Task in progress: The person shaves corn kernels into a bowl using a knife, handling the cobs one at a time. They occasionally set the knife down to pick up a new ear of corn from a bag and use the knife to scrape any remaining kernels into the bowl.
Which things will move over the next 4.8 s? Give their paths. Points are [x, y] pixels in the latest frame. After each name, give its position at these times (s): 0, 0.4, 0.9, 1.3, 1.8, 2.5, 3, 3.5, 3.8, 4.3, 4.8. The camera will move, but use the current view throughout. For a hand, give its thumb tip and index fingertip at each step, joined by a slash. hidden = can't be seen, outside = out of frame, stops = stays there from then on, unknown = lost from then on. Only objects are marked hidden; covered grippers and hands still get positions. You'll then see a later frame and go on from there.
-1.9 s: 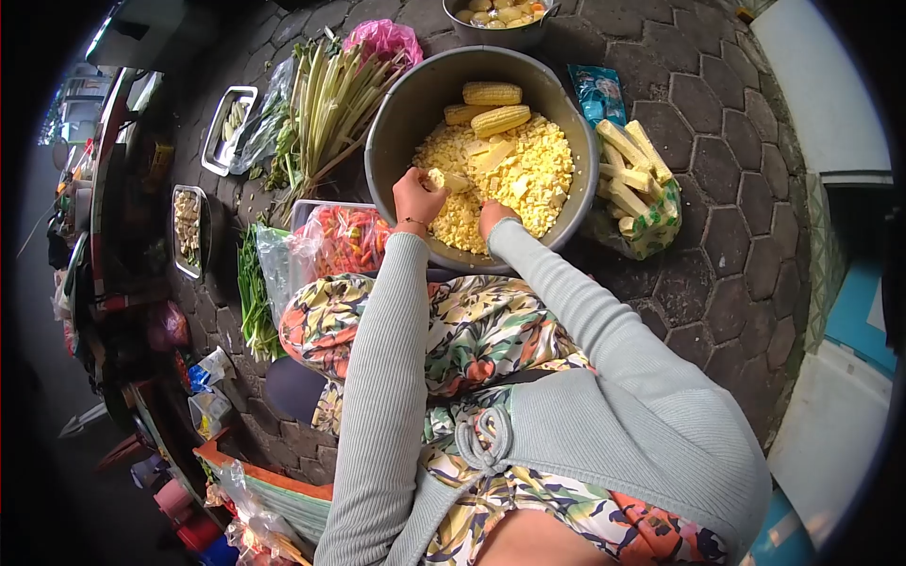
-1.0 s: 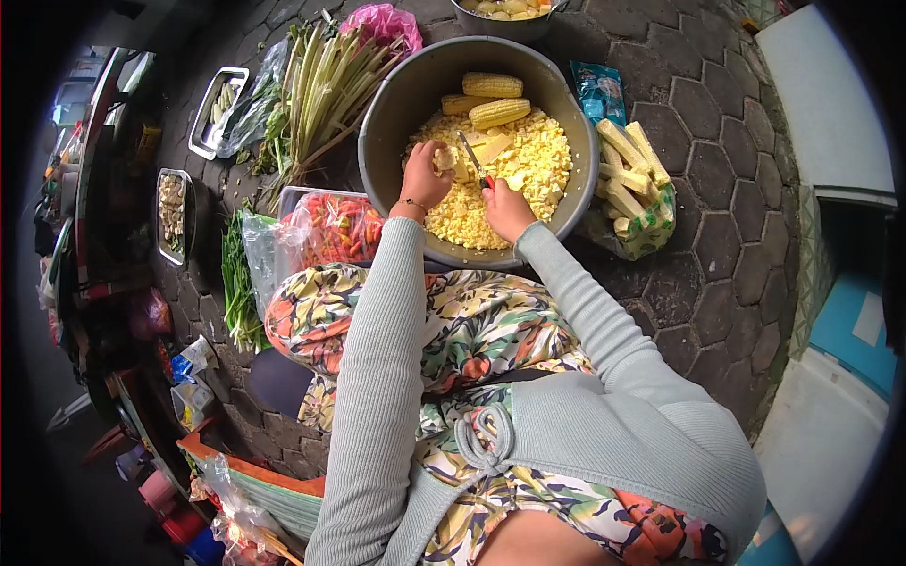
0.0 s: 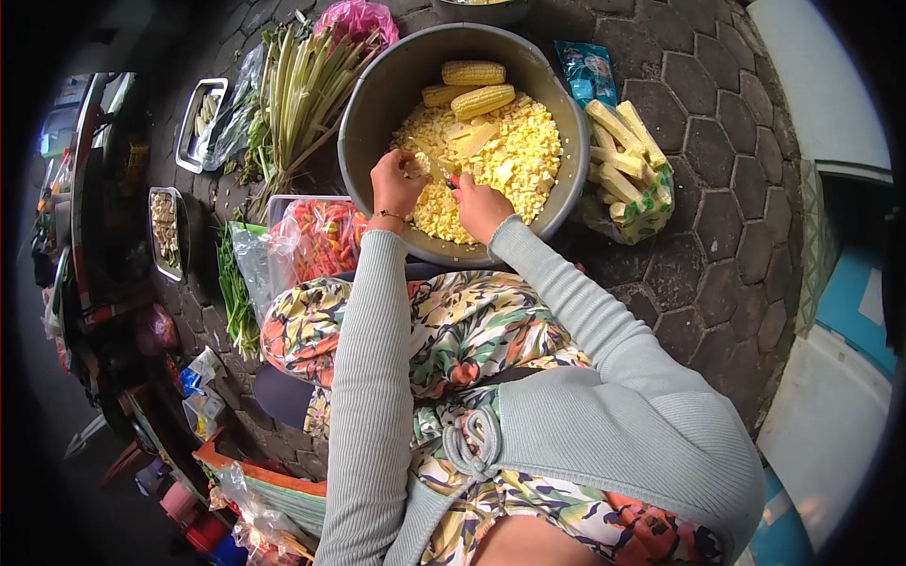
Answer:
red-handled knife: [444, 177] [447, 178] [453, 184] [463, 181] [476, 178] [446, 177] [443, 180] [439, 182] [446, 185] [455, 178] [463, 177]
left hand: [427, 175]/[410, 157] [432, 177]/[414, 163] [432, 178]/[412, 167] [432, 179]/[410, 171] [418, 167]/[400, 162] [433, 174]/[414, 158] [436, 179]/[417, 161] [422, 188]/[404, 172] [422, 188]/[404, 175] [428, 187]/[403, 183] [417, 191]/[395, 184]
right hand: [457, 193]/[468, 189] [461, 192]/[468, 188] [466, 201]/[472, 201] [471, 201]/[474, 200] [488, 199]/[499, 199] [462, 194]/[470, 192] [452, 184]/[461, 182] [454, 195]/[463, 196] [462, 200]/[467, 197] [464, 187]/[471, 192] [478, 197]/[483, 198]

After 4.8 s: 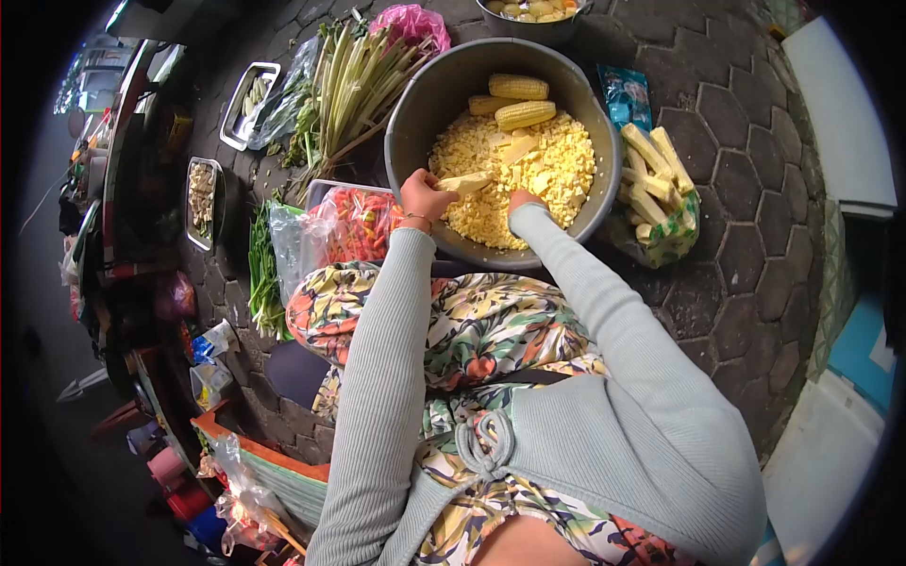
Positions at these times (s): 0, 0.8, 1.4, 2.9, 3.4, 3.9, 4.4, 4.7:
red-handled knife: [500, 185] [512, 186] [484, 196] [489, 200] [492, 197] [487, 203] [484, 190] [510, 191]
left hand: [456, 191]/[435, 182] [441, 199]/[436, 179] [446, 196]/[444, 180] [462, 192]/[455, 181] [466, 192]/[453, 179] [467, 189]/[454, 184] [460, 182]/[443, 173] [466, 187]/[446, 167]
right hand: [512, 205]/[517, 207] [516, 205]/[522, 206] [500, 206]/[506, 204] [498, 206]/[506, 208] [503, 210]/[511, 210] [499, 209]/[504, 210] [494, 200]/[502, 201] [517, 201]/[525, 197]

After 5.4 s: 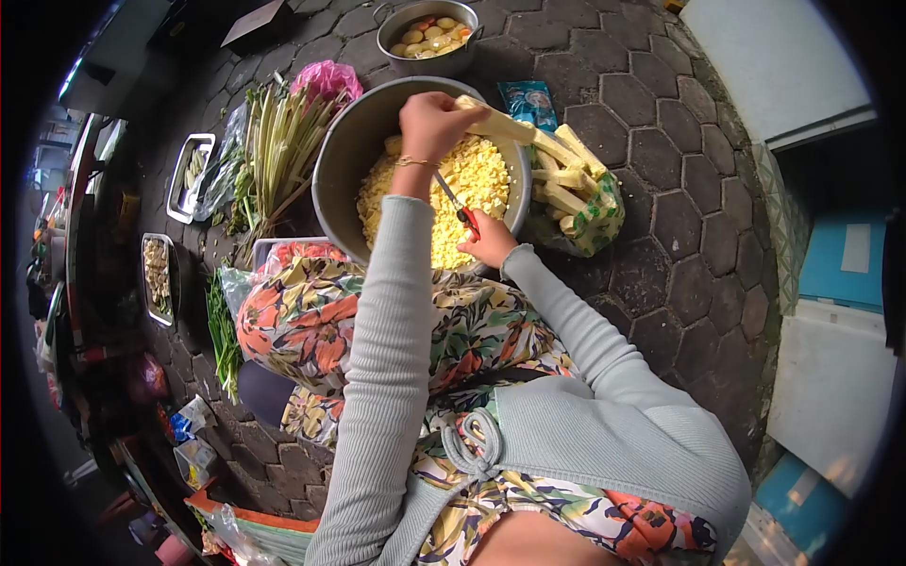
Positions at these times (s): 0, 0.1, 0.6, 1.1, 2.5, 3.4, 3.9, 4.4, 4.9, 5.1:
red-handled knife: [459, 208] [474, 224] [463, 184] [491, 198] [418, 203] [415, 214] [434, 221] [414, 206] stops
pale shaved corn cob: [495, 122] [525, 125] [573, 145] [554, 158] stops
yellow ear of corn: [433, 144] [433, 144] [433, 144] [433, 141] [392, 190] [390, 199] [386, 201] [392, 194] [394, 199] [397, 200]
left hand: [484, 110]/[465, 117] [521, 116]/[497, 117] [572, 123]/[558, 109] [414, 161]/[402, 144] [406, 203]/[389, 188] [401, 211]/[387, 196] [390, 208]/[374, 194] [393, 202]/[386, 187] [403, 208]/[390, 195] [405, 211]/[391, 198]
right hand: [460, 246]/[471, 229] [461, 248]/[473, 231] [468, 238]/[471, 215] [475, 230]/[488, 217] [426, 214]/[436, 211] [428, 227]/[432, 223] [439, 234]/[447, 231] [421, 217]/[432, 213] stops

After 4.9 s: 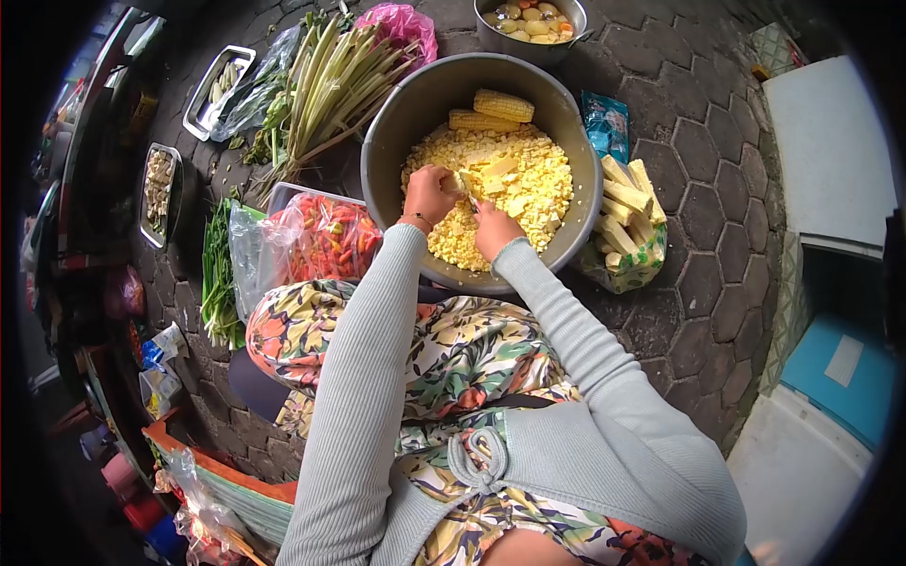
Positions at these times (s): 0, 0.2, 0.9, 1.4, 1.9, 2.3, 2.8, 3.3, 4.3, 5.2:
red-handled knife: [471, 200] [471, 201] [472, 204] [472, 203] [490, 210] [471, 206] [475, 205] [488, 223] [473, 208] [481, 222]
left hand: [460, 197]/[450, 178] [461, 199]/[450, 181] [459, 197]/[448, 183] [459, 196]/[447, 178] [449, 194]/[451, 172] [455, 193]/[444, 178] [460, 197]/[448, 183] [441, 191]/[444, 175] [458, 198]/[442, 185] [446, 185]/[426, 188]
right hand: [479, 215]/[488, 213] [479, 216]/[486, 215] [482, 217]/[483, 212] [479, 220]/[485, 216] [496, 232]/[504, 231] [479, 220]/[488, 219] [484, 223]/[486, 216] [495, 244]/[500, 239] [482, 219]/[487, 216] [488, 235]/[498, 234]

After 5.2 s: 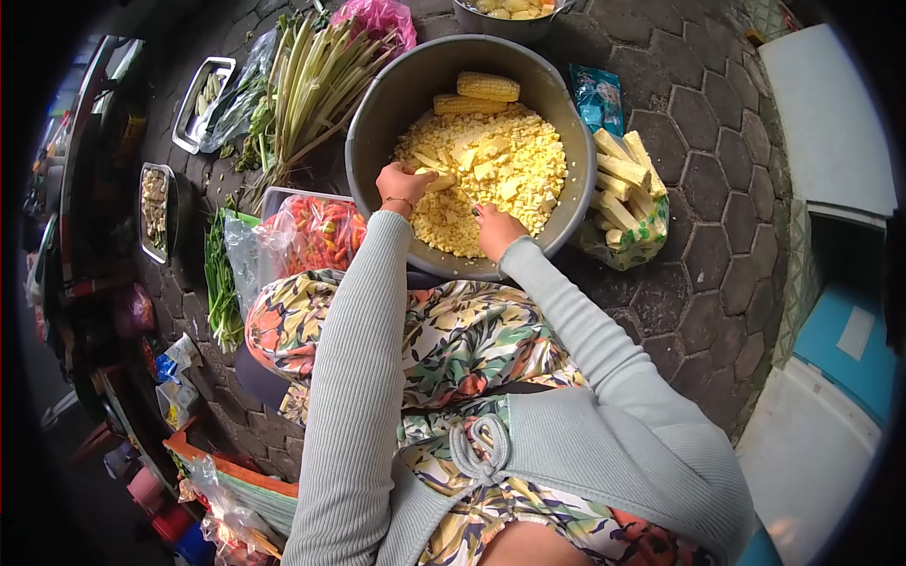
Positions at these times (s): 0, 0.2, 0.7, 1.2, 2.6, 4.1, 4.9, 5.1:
red-handled knife: [473, 208] [462, 201] [475, 191] [463, 196] hidden [455, 189] [481, 196] [459, 189]
left hand: [434, 173]/[414, 178] [433, 177]/[414, 183] [432, 183]/[418, 174] [449, 188]/[434, 174] [442, 184]/[429, 173] [439, 190]/[430, 182] [439, 187]/[423, 176] [441, 185]/[427, 175]
right hand: [480, 220]/[491, 219] [470, 211]/[479, 209] [481, 209]/[488, 205] [473, 208]/[483, 205] [473, 212]/[476, 207] [464, 198]/[471, 194] [493, 224]/[499, 219] [468, 203]/[479, 199]

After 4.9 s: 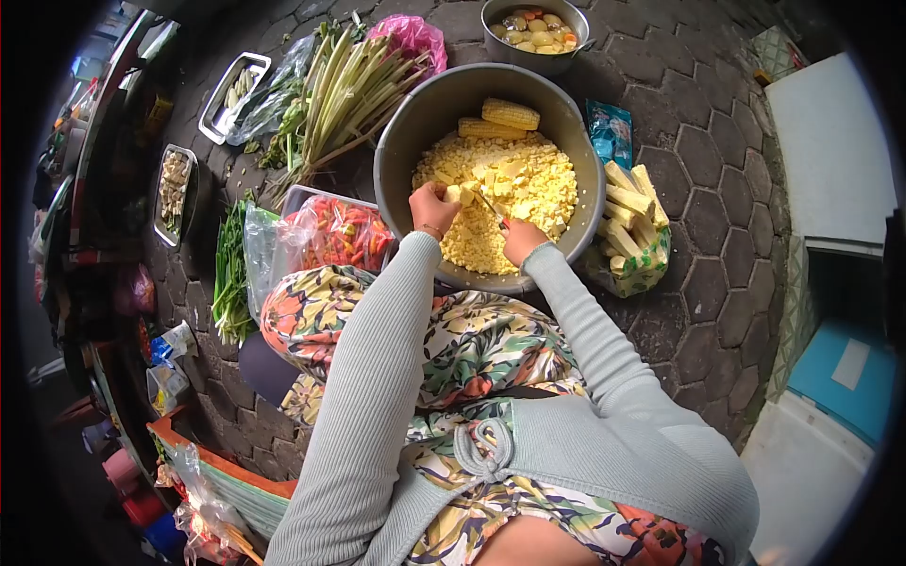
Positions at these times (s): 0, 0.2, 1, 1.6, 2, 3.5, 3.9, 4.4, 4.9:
red-handled knife: [497, 215] [478, 205] [472, 212] [474, 213] hidden [470, 200] [471, 203] [474, 206] [476, 209]
right hand: [505, 242]/[511, 239] [485, 218]/[495, 216] [482, 220]/[486, 222] [481, 217]/[483, 217] [487, 219]/[493, 220] [481, 213]/[488, 213] [486, 214]/[490, 214] [493, 231]/[498, 229] [482, 220]/[491, 217]

